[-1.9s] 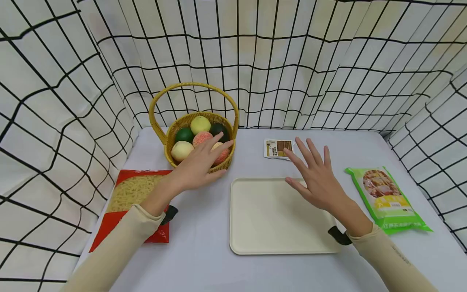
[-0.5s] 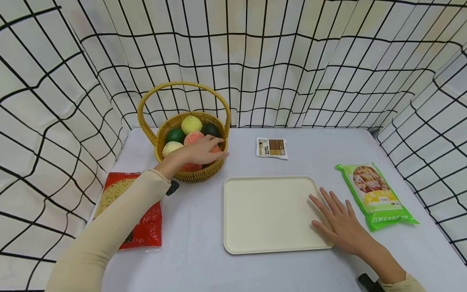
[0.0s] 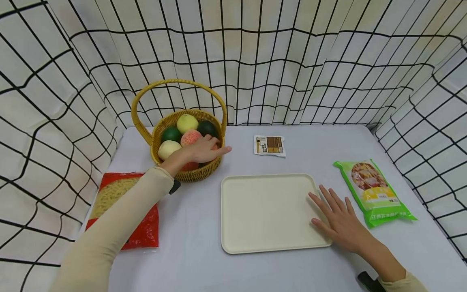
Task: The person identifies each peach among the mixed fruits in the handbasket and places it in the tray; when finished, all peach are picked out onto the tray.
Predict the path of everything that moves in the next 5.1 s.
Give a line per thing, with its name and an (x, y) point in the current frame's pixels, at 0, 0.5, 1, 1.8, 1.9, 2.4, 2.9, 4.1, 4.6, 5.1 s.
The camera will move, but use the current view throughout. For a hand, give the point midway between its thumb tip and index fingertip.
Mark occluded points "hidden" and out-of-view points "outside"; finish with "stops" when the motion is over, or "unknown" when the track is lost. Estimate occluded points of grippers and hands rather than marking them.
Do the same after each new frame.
pink peach: (210, 149) (211, 148) (210, 147) (218, 153) (221, 160) (237, 192) (242, 217) (251, 209) stops
left hand: (215, 145) (214, 146) (211, 145) (218, 153) (223, 160) (239, 192) (243, 220) (250, 218) (216, 153) (195, 134)

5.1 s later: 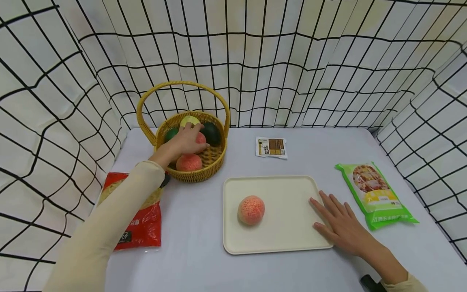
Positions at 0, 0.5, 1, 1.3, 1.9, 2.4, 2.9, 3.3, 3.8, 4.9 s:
pink peach: (196, 141) (197, 141) (198, 142) (197, 137) (212, 137) (237, 157) (248, 169) (247, 173) (248, 181) (244, 182)
left hand: (198, 135) (198, 139) (198, 140) (197, 136) (212, 136) (237, 157) (249, 170) (248, 175) (250, 182) (187, 144)

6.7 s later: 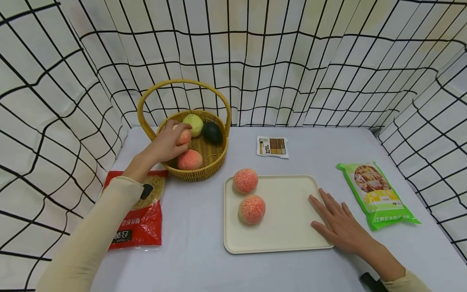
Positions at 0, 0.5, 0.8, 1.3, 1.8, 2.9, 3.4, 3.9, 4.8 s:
pale yellow peach with pink blush: (181, 138) (206, 138) (239, 157) (292, 208) (297, 218) (297, 228) stops
pink peach: (190, 160) (190, 160) (190, 160) (190, 160) (190, 160) (190, 160) (191, 159) (193, 159) (216, 147)
left hand: (181, 136) (205, 138) (240, 162) (292, 213) (298, 219) (287, 202) (207, 147) (197, 160) (217, 149)

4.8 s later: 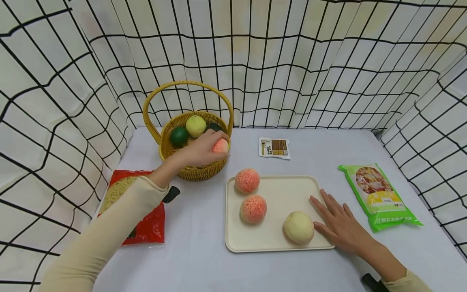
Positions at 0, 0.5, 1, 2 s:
pink peach: (218, 147) (263, 154) (292, 176) (290, 183)
left hand: (220, 149) (265, 158) (292, 181) (287, 183)

